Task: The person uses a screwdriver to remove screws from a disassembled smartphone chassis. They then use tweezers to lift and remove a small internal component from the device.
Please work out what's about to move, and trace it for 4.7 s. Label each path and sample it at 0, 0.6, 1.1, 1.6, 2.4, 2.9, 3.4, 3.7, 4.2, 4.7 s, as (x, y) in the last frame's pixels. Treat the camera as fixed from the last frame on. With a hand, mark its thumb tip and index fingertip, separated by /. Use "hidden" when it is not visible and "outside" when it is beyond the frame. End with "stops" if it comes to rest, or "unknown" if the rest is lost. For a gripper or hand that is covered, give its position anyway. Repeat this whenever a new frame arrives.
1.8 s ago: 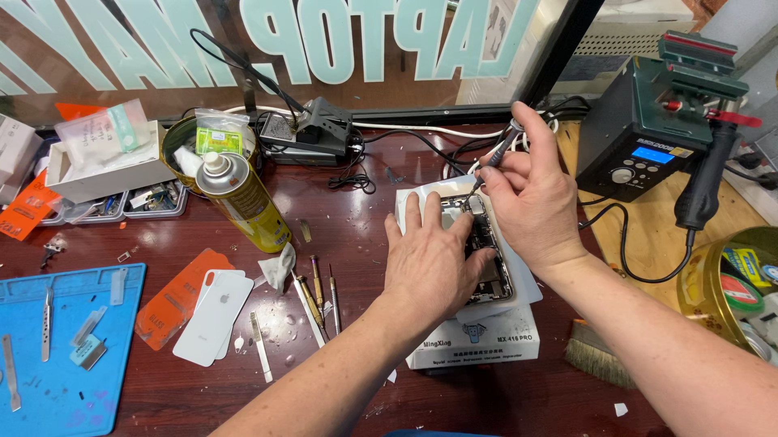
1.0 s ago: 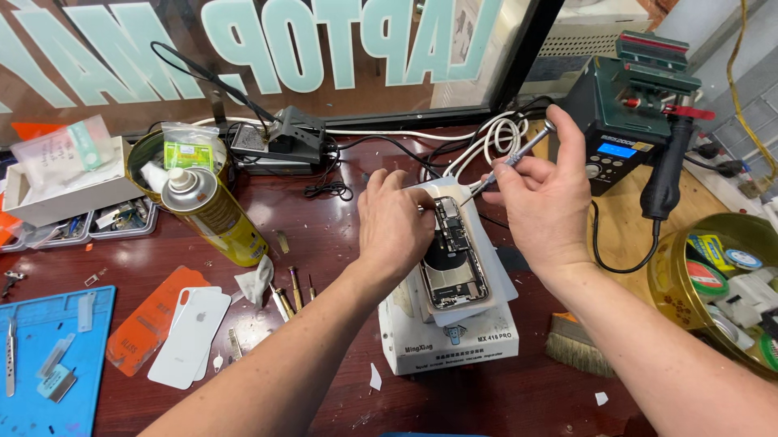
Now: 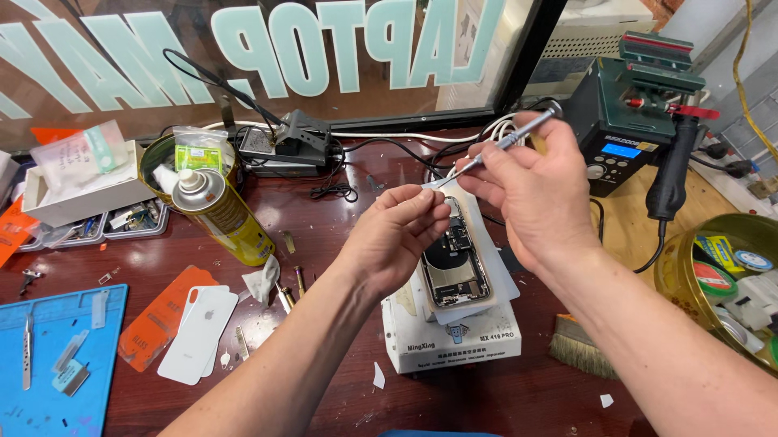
silver-gray precision screwdriver: (504, 142) (495, 136) (473, 139) (465, 154) (469, 156) (445, 165) (442, 191) stops
left hand: (424, 192)/(420, 189) (424, 195)/(426, 190) (426, 207)/(436, 172) (428, 222)/(442, 174) (423, 224)/(437, 175) (423, 238)/(433, 205) (469, 264)/(448, 226) (465, 266)/(450, 227) stops
right hand: (489, 147)/(516, 118) (478, 149)/(541, 78) (465, 159)/(487, 84) (459, 175)/(476, 109) (457, 180)/(482, 114) (440, 184)/(443, 131) (431, 180)/(432, 161) (438, 180)/(437, 164) (435, 179)/(436, 164) (428, 175)/(434, 159)

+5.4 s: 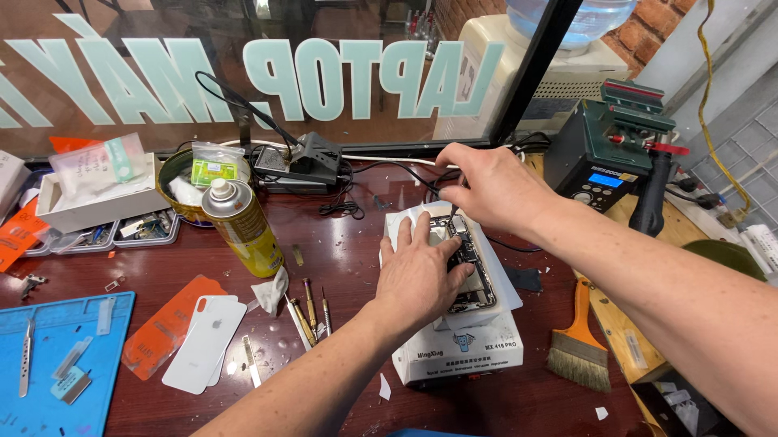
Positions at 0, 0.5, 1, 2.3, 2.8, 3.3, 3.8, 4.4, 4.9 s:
silver-gray precision screwdriver: (457, 200) (524, 183) (524, 214) hidden hidden hidden hidden hidden hidden
left hand: (469, 271)/(456, 241) (461, 274)/(451, 235) (424, 248)/(426, 238) (426, 260)/(416, 238) (429, 261)/(417, 240) (431, 261)/(418, 239) (430, 263)/(418, 240) (432, 260)/(417, 237) (431, 255)/(419, 239)
right hand: (447, 189)/(441, 164) (519, 182)/(534, 157) (507, 224)/(492, 210) (462, 248)/(458, 233) (466, 245)/(454, 230) (470, 239)/(454, 225) (483, 256)/(468, 242) (479, 267)/(467, 251) (503, 259)/(497, 244)

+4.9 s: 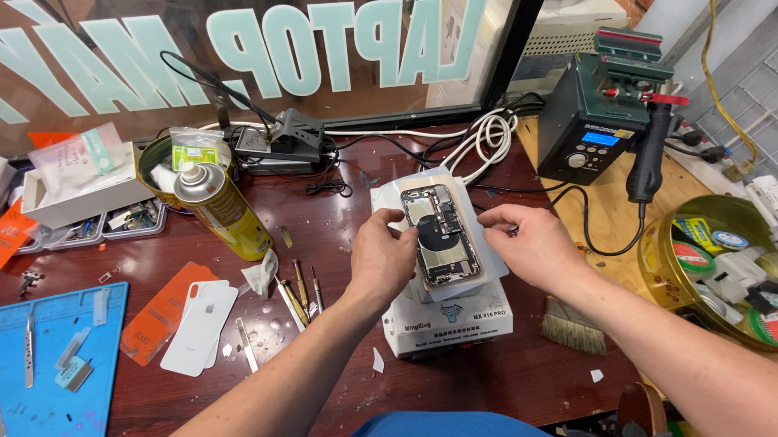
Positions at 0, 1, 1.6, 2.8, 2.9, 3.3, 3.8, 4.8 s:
silver-gray precision screwdriver: hidden (363, 257) (252, 310) hidden hidden hidden hidden hidden
thick brass precision screwdriver: (295, 303) hidden (297, 306) (346, 231) (379, 210) (499, 198) (503, 205) (476, 208)
left hand: (414, 232)/(403, 217) (359, 291)/(368, 302) (270, 337)/(259, 345) (305, 258)/(304, 252) (326, 246)/(327, 242) (381, 202)/(381, 193) (385, 199)/(384, 185) (365, 232)/(392, 212)
right hand: (490, 231)/(484, 216) (372, 229)/(372, 184) (288, 299)/(294, 291) (334, 238)/(348, 230) (372, 209)/(386, 195) (491, 198)/(503, 188) (494, 204)/(505, 198) (471, 205)/(482, 196)

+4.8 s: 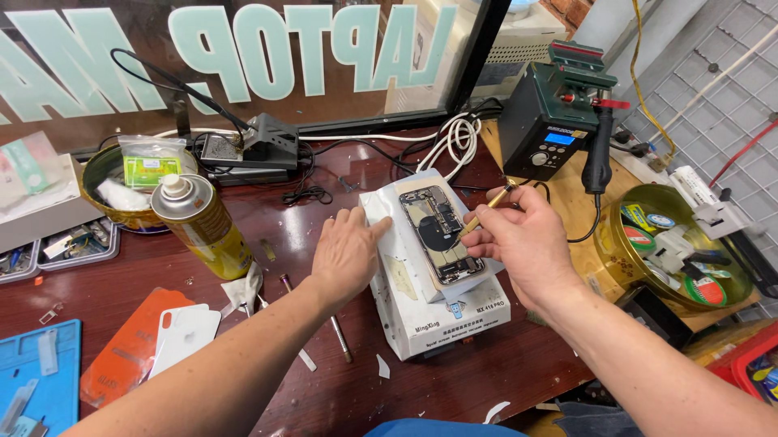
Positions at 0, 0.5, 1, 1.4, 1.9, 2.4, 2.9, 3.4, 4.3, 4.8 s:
thick brass precision screwdriver: (485, 210) (489, 211) (497, 212) (493, 212) (478, 209) (467, 207) (488, 213) (518, 214) (530, 214) (525, 214)
left hand: (365, 241)/(389, 220) (381, 239)/(387, 230) (362, 217)/(364, 220) (318, 242)/(322, 249) (378, 259)/(376, 240) (416, 279)/(399, 228) (360, 235)/(381, 219) (376, 231)/(370, 230) (366, 225)/(380, 220) (372, 226)/(379, 215)
right hand: (482, 207)/(489, 199) (486, 210)/(492, 202) (495, 209)/(502, 202) (488, 208)/(494, 203) (475, 204)/(481, 200) (463, 202)/(469, 198) (489, 206)/(495, 199) (516, 208)/(523, 206) (528, 209)/(533, 209) (525, 209)/(529, 208)

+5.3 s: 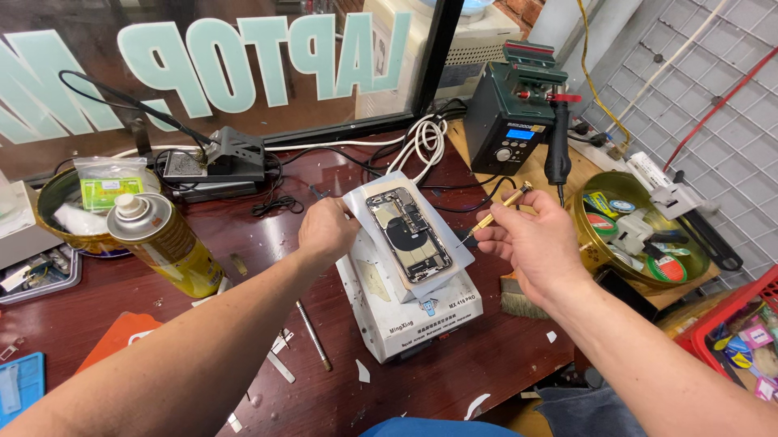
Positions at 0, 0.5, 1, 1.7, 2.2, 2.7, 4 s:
thick brass precision screwdriver: (500, 209) (503, 181) (518, 104) (503, 118) (475, 133) (452, 158) (465, 189)
left hand: (360, 220)/(359, 214) (355, 207)/(347, 199) (429, 168)/(430, 156) (437, 169)/(441, 162) (420, 185)/(420, 176) (403, 214)/(432, 149) (421, 228)/(420, 205)
right hand: (496, 204)/(501, 202) (511, 175)/(526, 154) (529, 98)/(542, 48) (512, 109)/(516, 67) (476, 132)/(479, 82) (447, 159)/(450, 125) (468, 180)/(481, 168)

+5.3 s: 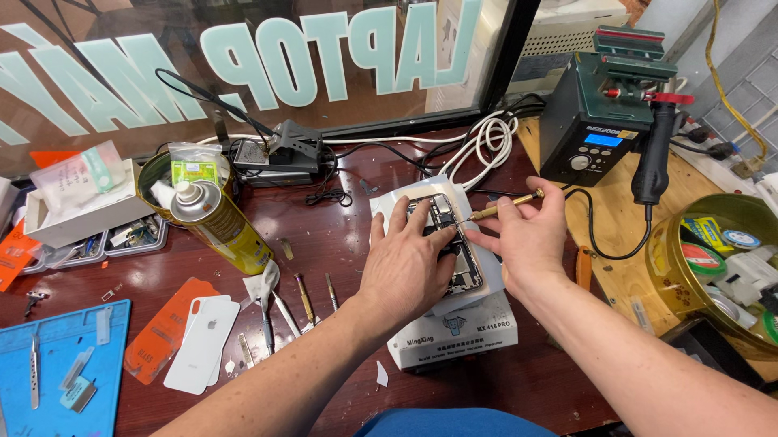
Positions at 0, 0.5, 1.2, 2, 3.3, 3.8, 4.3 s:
thick brass precision screwdriver: (501, 208) (505, 204) (468, 193) hidden hidden hidden hidden
right hand: (504, 199)/(527, 181) (503, 197)/(528, 175) (462, 196)/(467, 163) (457, 205)/(454, 189) (450, 210)/(458, 195) (445, 206)/(458, 186) (447, 202)/(453, 183)

